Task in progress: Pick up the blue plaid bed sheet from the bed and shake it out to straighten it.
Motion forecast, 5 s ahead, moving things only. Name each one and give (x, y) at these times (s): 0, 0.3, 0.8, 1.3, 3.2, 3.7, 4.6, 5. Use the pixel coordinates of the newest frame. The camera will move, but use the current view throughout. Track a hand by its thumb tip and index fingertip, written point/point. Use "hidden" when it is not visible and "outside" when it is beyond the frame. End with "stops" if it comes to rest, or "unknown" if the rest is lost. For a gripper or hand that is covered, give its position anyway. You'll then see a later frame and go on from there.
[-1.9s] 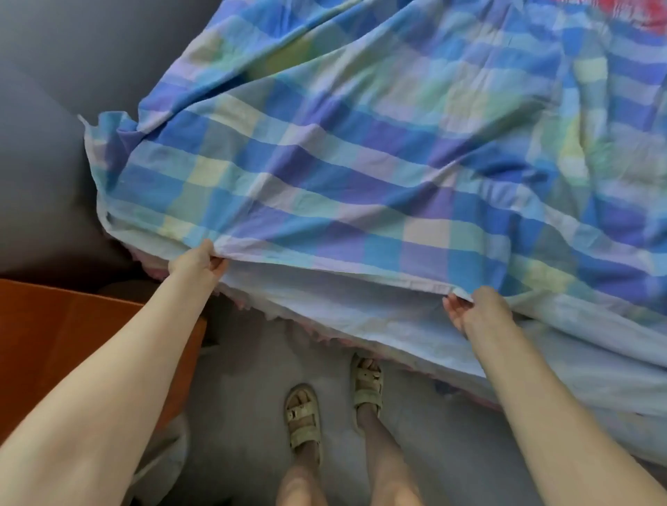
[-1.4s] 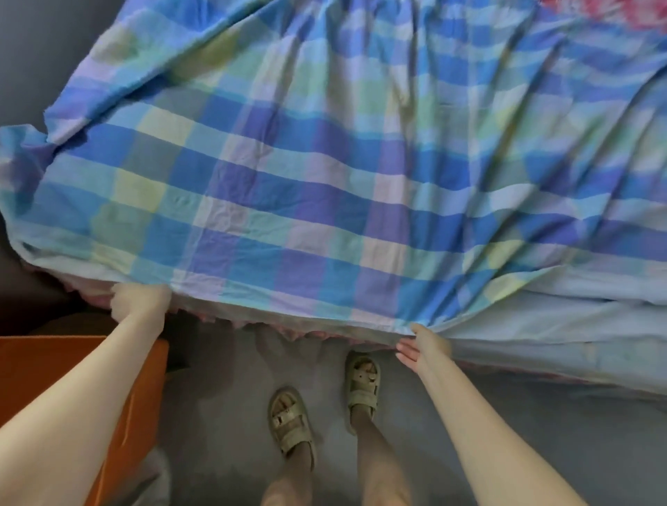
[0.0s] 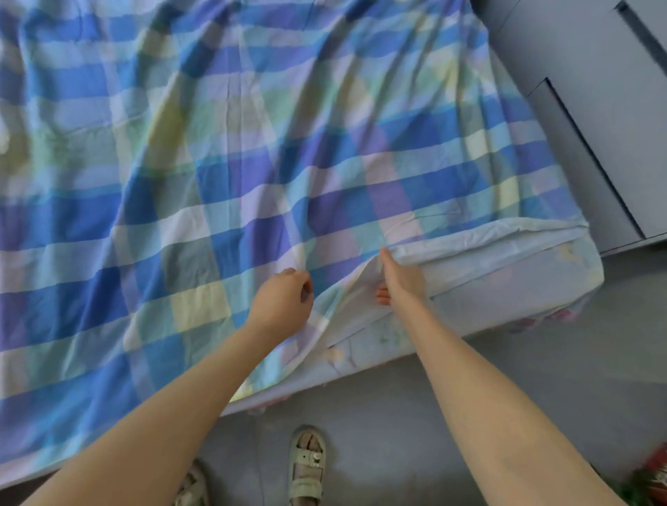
blue plaid bed sheet: (229, 188) (264, 185) (330, 160) (423, 142) (306, 120) (217, 174) (161, 171) (149, 156)
left hand: (306, 287)/(306, 288) (339, 258)/(339, 263) (402, 260)/(404, 263) (497, 239)/(489, 238) (345, 163)/(369, 193) (325, 262)/(330, 254) (320, 221)/(323, 230) (283, 179)/(309, 201)
right hand: (382, 246)/(379, 276) (411, 274)/(405, 287) (482, 236)/(469, 263) (543, 255)/(535, 267) (468, 278)/(442, 277) (353, 252)/(352, 227) (346, 212)/(333, 202) (331, 208)/(310, 194)

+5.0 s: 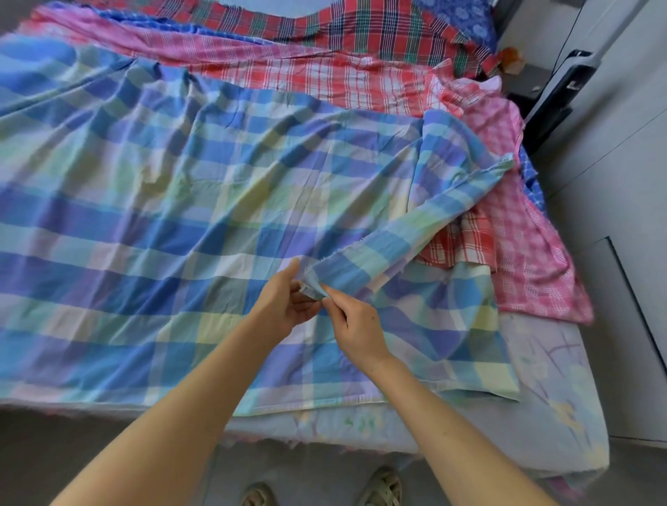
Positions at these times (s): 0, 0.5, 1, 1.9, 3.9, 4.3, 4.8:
blue plaid bed sheet: (229, 230) (243, 212) (255, 177) (172, 184) (340, 159) (344, 155) (298, 107)
red and white plaid sheet: (360, 86) (360, 86) (360, 86) (389, 95) (469, 142) (481, 128) (464, 103)
left hand: (305, 265)/(315, 286) (354, 274)/(340, 277) (398, 195)/(385, 194) (196, 209)/(202, 209) (358, 103)/(349, 110) (374, 99)/(370, 106) (391, 92)/(384, 84)
right hand: (327, 296)/(320, 281) (366, 248)/(385, 255) (480, 102)/(479, 108) (343, 214)/(351, 217) (610, 259)/(631, 259) (505, 199)/(506, 197) (388, 54)/(396, 71)

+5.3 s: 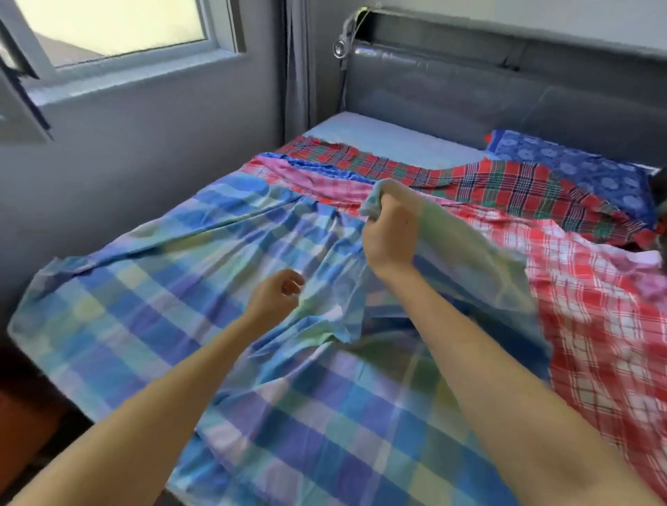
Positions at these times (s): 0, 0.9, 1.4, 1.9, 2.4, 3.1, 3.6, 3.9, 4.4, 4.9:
blue plaid bed sheet: (292, 334) (229, 308) (230, 301) (193, 282) (206, 307) (55, 238) (111, 239) (112, 239) (140, 252) (148, 250)
left hand: (295, 301)/(303, 286) (89, 339)/(96, 335) (69, 339)/(75, 336) (91, 337)/(96, 337) (201, 373)/(194, 378) (61, 194)/(45, 198) (26, 266)/(13, 260) (37, 272)/(21, 266) (13, 290)/(12, 296) (35, 287)/(35, 293)
right hand: (380, 217)/(373, 216) (173, 400)/(181, 414) (203, 386)/(212, 384) (191, 352)/(179, 340) (206, 357)/(207, 364) (50, 179)/(39, 181) (29, 255)/(16, 259) (1, 270)/(26, 269) (75, 280)/(62, 273) (90, 289)/(93, 290)

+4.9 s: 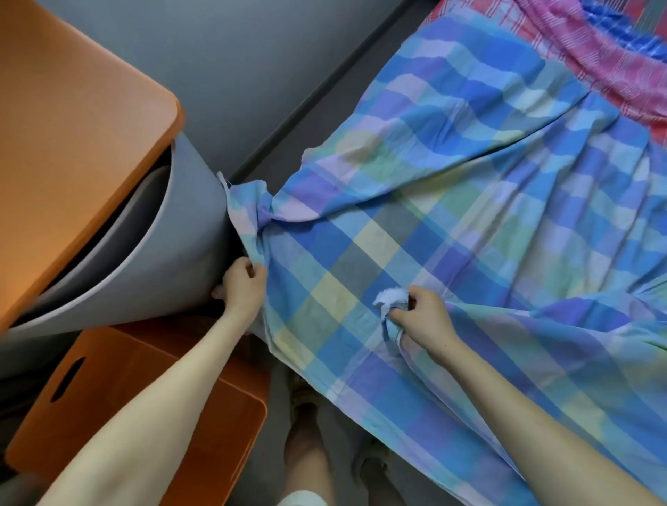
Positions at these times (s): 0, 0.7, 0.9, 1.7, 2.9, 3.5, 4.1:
blue plaid bed sheet: (485, 256) (538, 286) (525, 284) (620, 338) outside outside outside
left hand: (258, 266)/(259, 273) (296, 322)/(299, 329) (295, 292)/(278, 290) (352, 247)/(319, 268) outside (656, 289)/(613, 303) outside
right hand: (389, 309)/(393, 310) (471, 330)/(474, 320) (455, 330)/(452, 318) (454, 337)/(490, 367) outside outside outside

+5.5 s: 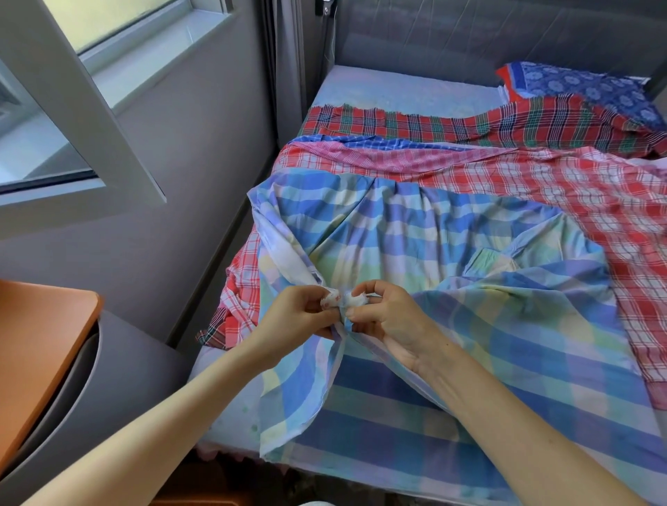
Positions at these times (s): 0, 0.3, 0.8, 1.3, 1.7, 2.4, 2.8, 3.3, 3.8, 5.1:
blue plaid bed sheet: (438, 329) (440, 330) (421, 336) (417, 339) (414, 344) (428, 339) (442, 346) (532, 313) (616, 294) (572, 231)
left hand: (339, 311)/(343, 312) (332, 306)/(335, 313) (339, 279)/(333, 297) (341, 298)/(337, 305) (324, 300)/(337, 312) (283, 278)/(293, 299) (334, 220)/(343, 239) (555, 73)/(536, 123) outside unknown
right hand: (341, 314)/(348, 296) (350, 305)/(354, 290) (339, 281)/(337, 265) (336, 298)/(329, 277) (384, 296)/(372, 270) (304, 273)/(300, 248) (349, 211)/(337, 188) (531, 139)/(511, 86) (665, 139)/outside (561, 224)/(555, 245)

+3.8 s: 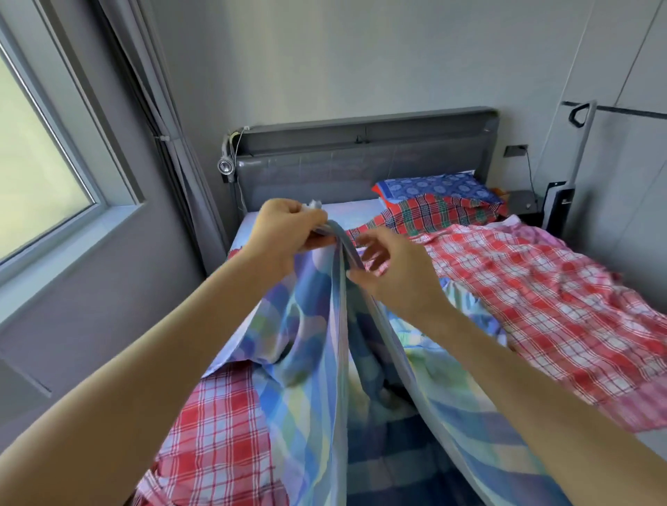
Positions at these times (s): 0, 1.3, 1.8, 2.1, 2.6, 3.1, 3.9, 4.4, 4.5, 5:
blue plaid bed sheet: (365, 376) (348, 331) (314, 362) (344, 345) (338, 378) (399, 389) (424, 375) (411, 371) (410, 377) (412, 382)
right hand: (346, 270)/(353, 246) (340, 328)/(340, 344) (365, 335)/(367, 334) (416, 237)/(399, 220) (346, 271)/(343, 279) (427, 345)/(450, 349) (490, 366)/(489, 365) (432, 392)/(431, 396) (455, 375)/(446, 381) (482, 399)/(480, 403)

